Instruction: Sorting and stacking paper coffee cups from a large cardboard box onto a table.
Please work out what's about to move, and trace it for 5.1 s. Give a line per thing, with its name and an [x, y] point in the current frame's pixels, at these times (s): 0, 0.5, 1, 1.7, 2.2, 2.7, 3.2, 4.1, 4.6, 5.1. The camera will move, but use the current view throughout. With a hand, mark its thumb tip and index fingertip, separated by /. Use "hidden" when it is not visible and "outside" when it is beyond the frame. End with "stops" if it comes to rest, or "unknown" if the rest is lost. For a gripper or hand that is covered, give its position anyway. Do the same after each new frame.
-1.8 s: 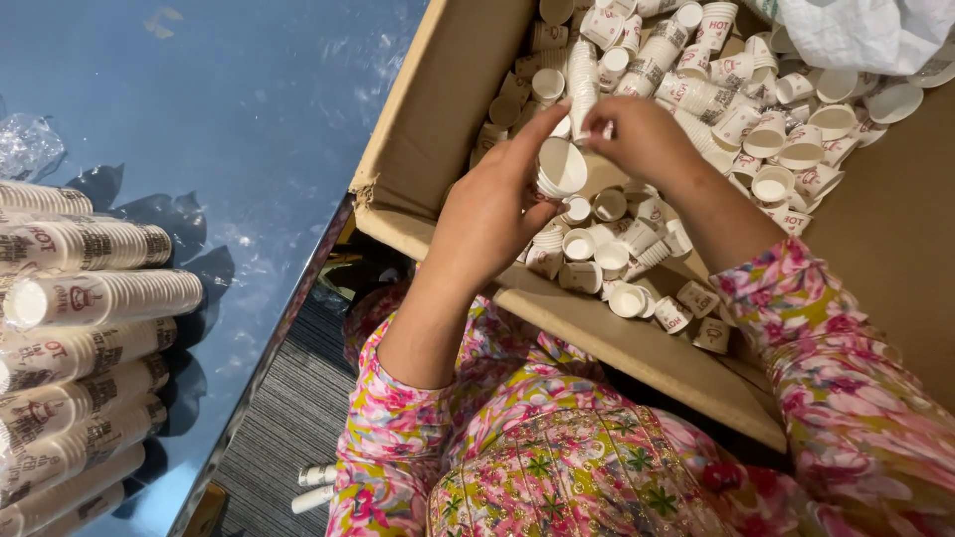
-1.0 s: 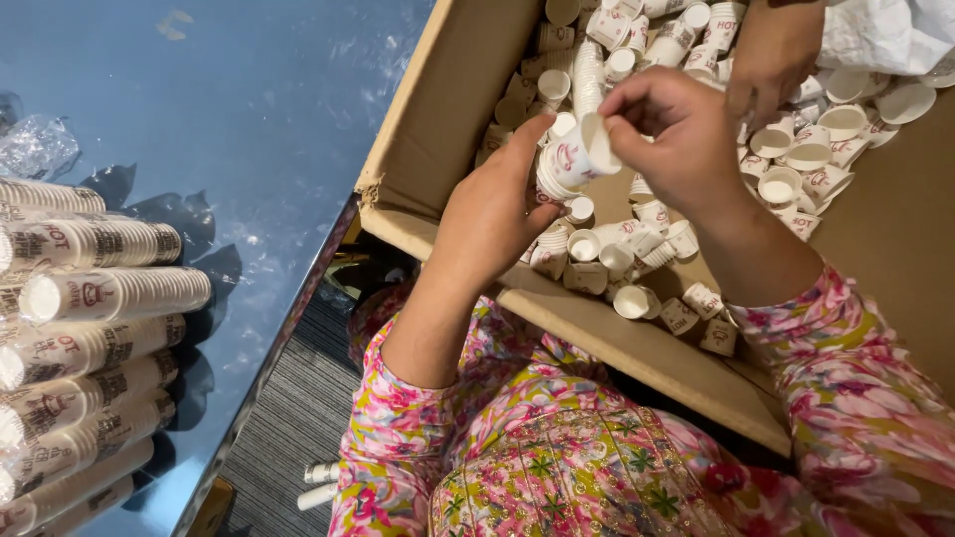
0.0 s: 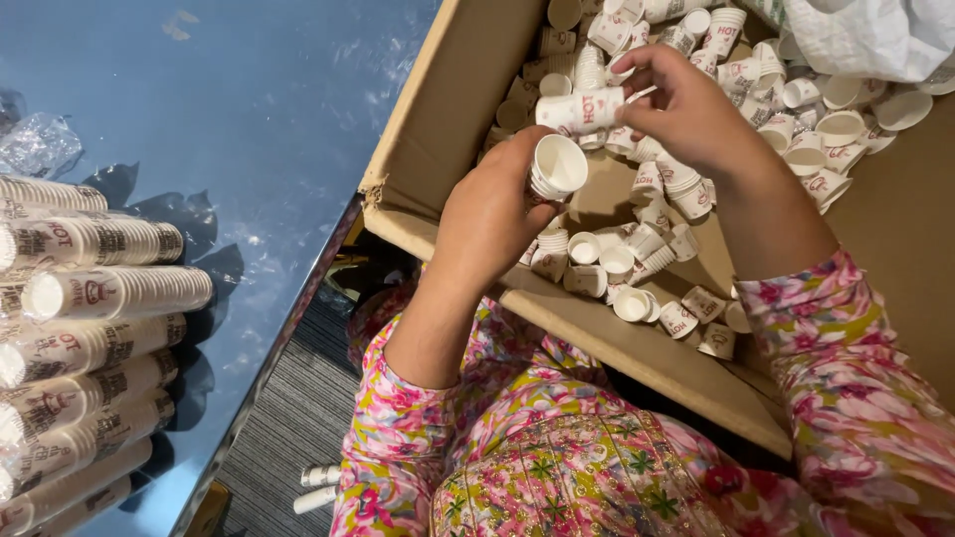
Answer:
stack of nested paper cups: [557, 169] [555, 165] [545, 149] [549, 156] [545, 162] [560, 172] [560, 168] [547, 149] stops
white paper cup: [582, 110] [596, 102] [550, 139] hidden hidden hidden hidden hidden hidden hidden
left hand: [558, 210]/[548, 135] [563, 208]/[542, 119] [553, 188]/[539, 97] [554, 194]/[541, 114] [552, 194]/[543, 111] [557, 208]/[565, 126] [559, 205]/[563, 122] [559, 191]/[514, 73] [549, 197]/[550, 94] [545, 197]/[543, 96]
right hand: [618, 125]/[621, 80] [616, 139]/[617, 63] [563, 158]/[559, 124] [578, 153]/[580, 127] [606, 138]/[622, 131] [565, 161]/[566, 121] [565, 171]/[563, 158] [602, 131]/[588, 107] [585, 136]/[579, 111] [612, 100]/[608, 86]

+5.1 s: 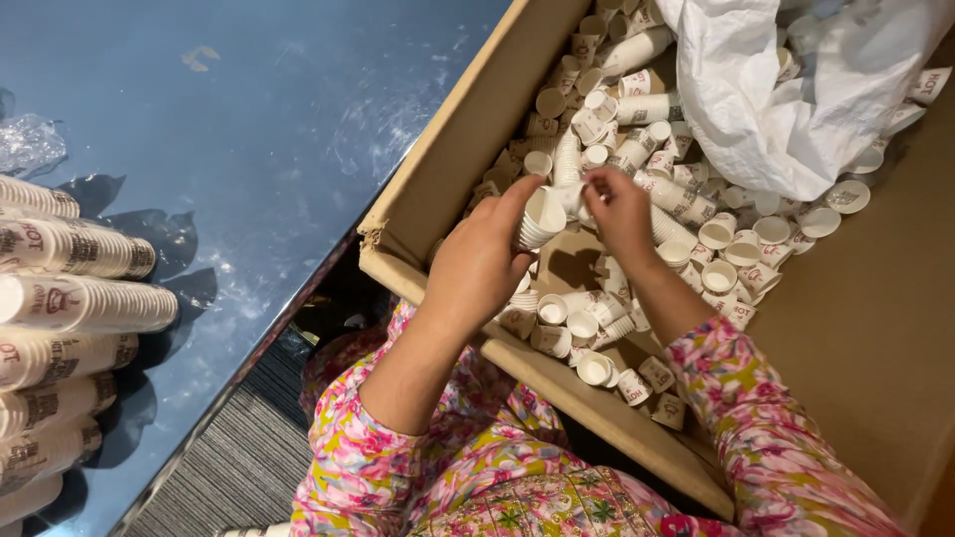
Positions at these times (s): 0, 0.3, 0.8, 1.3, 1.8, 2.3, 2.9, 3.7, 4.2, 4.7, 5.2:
stack of nested paper cups: [540, 221] [544, 224] [539, 202] [541, 214] [545, 220] [538, 214] [547, 214] [549, 223] [555, 233] stops
white paper cup: [582, 198] [606, 200] hidden hidden hidden hidden hidden hidden hidden hidden hidden
left hand: [528, 260]/[539, 176] [532, 261]/[538, 167] [522, 244]/[528, 150] [524, 255]/[535, 168] [527, 262]/[537, 160] [541, 260]/[534, 169] [549, 257]/[542, 167] [543, 268]/[532, 169] [542, 275]/[557, 182] [545, 281]/[553, 183] [543, 283]/[545, 169]
right hand: [588, 190]/[586, 179] [627, 183]/[627, 166] [546, 217]/[550, 196] [557, 210]/[567, 175] [577, 225]/[563, 204] [526, 288]/[521, 273] [594, 253]/[593, 219] [634, 200]/[629, 194] [580, 220]/[570, 191] [571, 232]/[570, 226] [597, 221]/[587, 206]

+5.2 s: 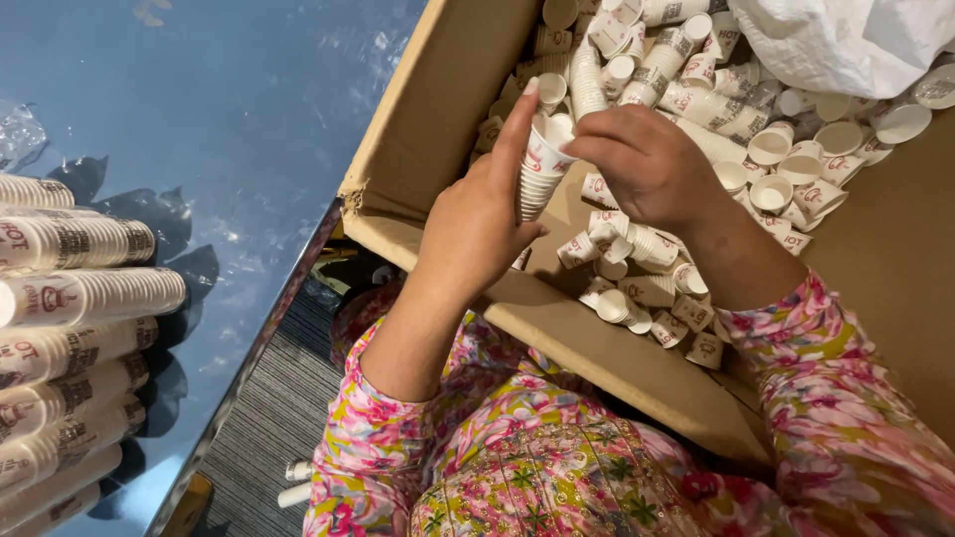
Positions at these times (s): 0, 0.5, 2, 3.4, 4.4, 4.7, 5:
stack of nested paper cups: [540, 179] [536, 168] [523, 161] [619, 223] [615, 223] [615, 225] [625, 208]
white paper cup: hidden [571, 192] [779, 54] hidden hidden hidden hidden
left hand: [541, 234]/[523, 101] [545, 224]/[519, 112] [534, 221]/[506, 106] [604, 274]/[630, 169] [598, 281]/[624, 170] [598, 280]/[622, 170] [606, 265]/[627, 155]
right hand: [595, 153]/[580, 138] [596, 181]/[592, 162] [812, 76]/[830, 60] [817, 77]/[842, 53] [668, 166]/[675, 128] [652, 143]/[637, 127] [760, 55]/[773, 56]

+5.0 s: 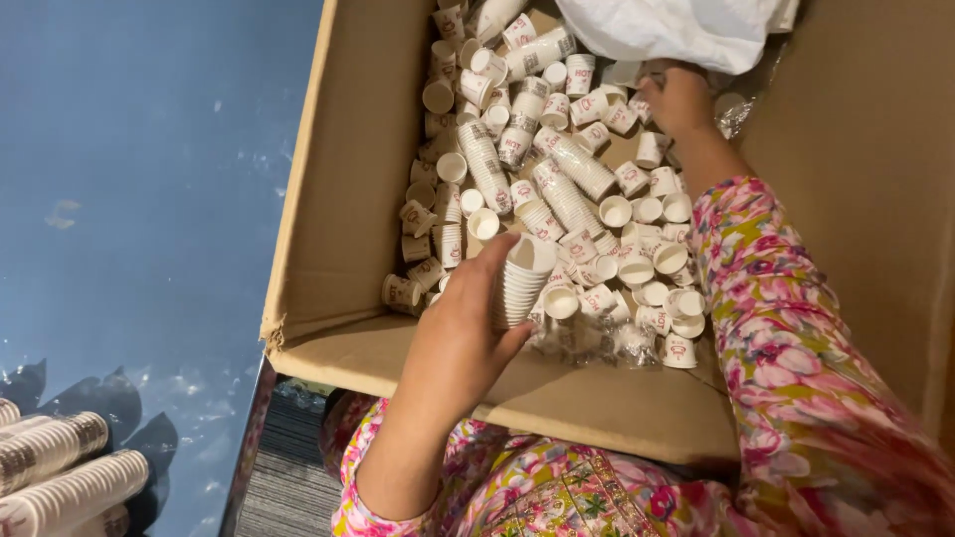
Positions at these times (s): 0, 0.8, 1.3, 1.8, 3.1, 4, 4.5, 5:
stack of nested paper cups: [524, 280] [520, 272] [502, 289] [473, 284] [485, 272] [459, 287] stops
white paper cup: hidden hidden hidden [532, 230] [522, 213] hidden hidden hidden
white paper cup: hidden hidden hidden hidden hidden [529, 223] [449, 251] hidden
left hand: [527, 334]/[506, 237] [529, 323]/[503, 222] [521, 337]/[479, 238] [515, 315]/[435, 232] [514, 318]/[421, 224] [478, 325]/[429, 249] [478, 325]/[418, 243] [480, 324]/[431, 242]
right hand: [637, 85]/[651, 81] [599, 139]/[604, 109] [565, 231]/[550, 232] [534, 226]/[541, 202] [525, 223]/[508, 177] [544, 228]/[537, 212] [492, 261]/[478, 255] [516, 252]/[510, 226]

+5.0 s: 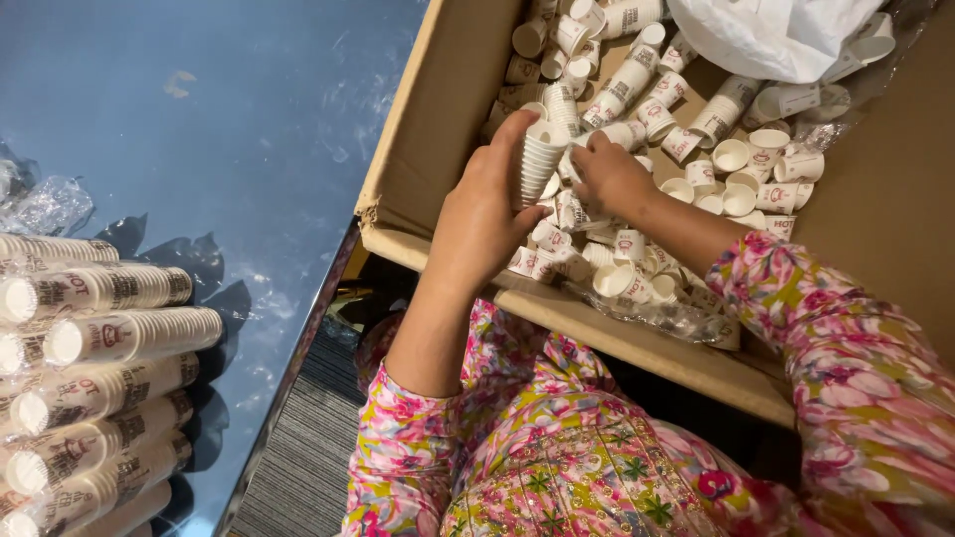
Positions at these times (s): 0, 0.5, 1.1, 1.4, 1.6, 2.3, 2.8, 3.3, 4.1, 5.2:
stack of nested paper cups: [539, 163] [537, 160] [523, 157] [520, 153] [521, 154] [509, 147] [514, 155] [533, 149] [518, 151] [495, 139]
white paper cup: [576, 161] [546, 126] hidden hidden hidden hidden hidden hidden hidden hidden
white paper cup: hidden hidden hidden [567, 158] [587, 53] hidden hidden hidden hidden hidden
white paper cup: hidden hidden hidden hidden hidden hidden [553, 143] [544, 112] hidden hidden
left hand: [548, 213]/[527, 110] [543, 219]/[511, 97] [539, 206]/[499, 103] [536, 204]/[492, 101] [535, 207]/[498, 102] [533, 199]/[487, 93] [531, 206]/[490, 96] [536, 212]/[502, 91] [536, 207]/[487, 94] [539, 195]/[465, 86]
right hand: [576, 187]/[576, 160] [567, 148]/[562, 139] [548, 207]/[548, 208] [565, 143]/[567, 135] [625, 64]/[639, 50] [538, 197]/[537, 195] [550, 153]/[549, 123] [572, 115]/[552, 108] [556, 163]/[555, 148] [556, 133]/[541, 125]

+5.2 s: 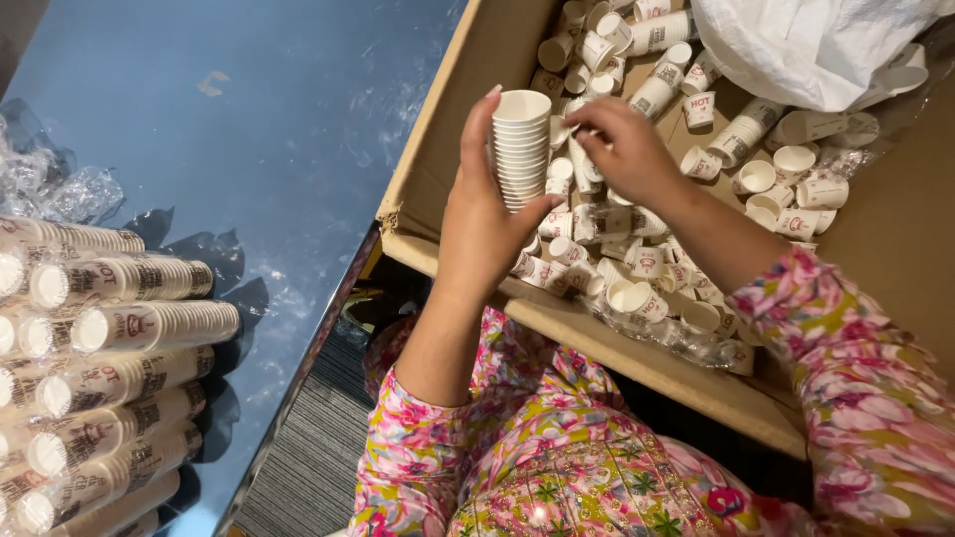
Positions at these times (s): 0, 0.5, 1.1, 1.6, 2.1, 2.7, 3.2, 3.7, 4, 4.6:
stack of nested paper cups: [521, 151] [549, 162] [570, 174] [549, 161] [541, 163] [553, 177] [533, 176] [506, 167] [507, 166] [551, 180]
white paper cup: hidden [586, 165] [583, 137] hidden hidden hidden hidden hidden hidden hidden
white paper cup: hidden hidden hidden hidden [577, 183] [562, 133] hidden hidden hidden hidden
left hand: [560, 207]/[494, 98] [558, 220]/[520, 101] [573, 239]/[536, 107] [562, 221]/[533, 108] [556, 221]/[519, 105] [563, 244]/[519, 111] [565, 219]/[498, 107] [551, 203]/[465, 101] [549, 202]/[461, 103] [571, 240]/[519, 113]
right hand: [578, 145]/[564, 137] [593, 157]/[576, 126] [597, 157]/[594, 140] [615, 207]/[623, 204] [589, 197]/[589, 181] [603, 138]/[590, 133] [551, 250]/[553, 96] [546, 208]/[542, 207] [549, 241]/[539, 235] [606, 124]/[591, 117]

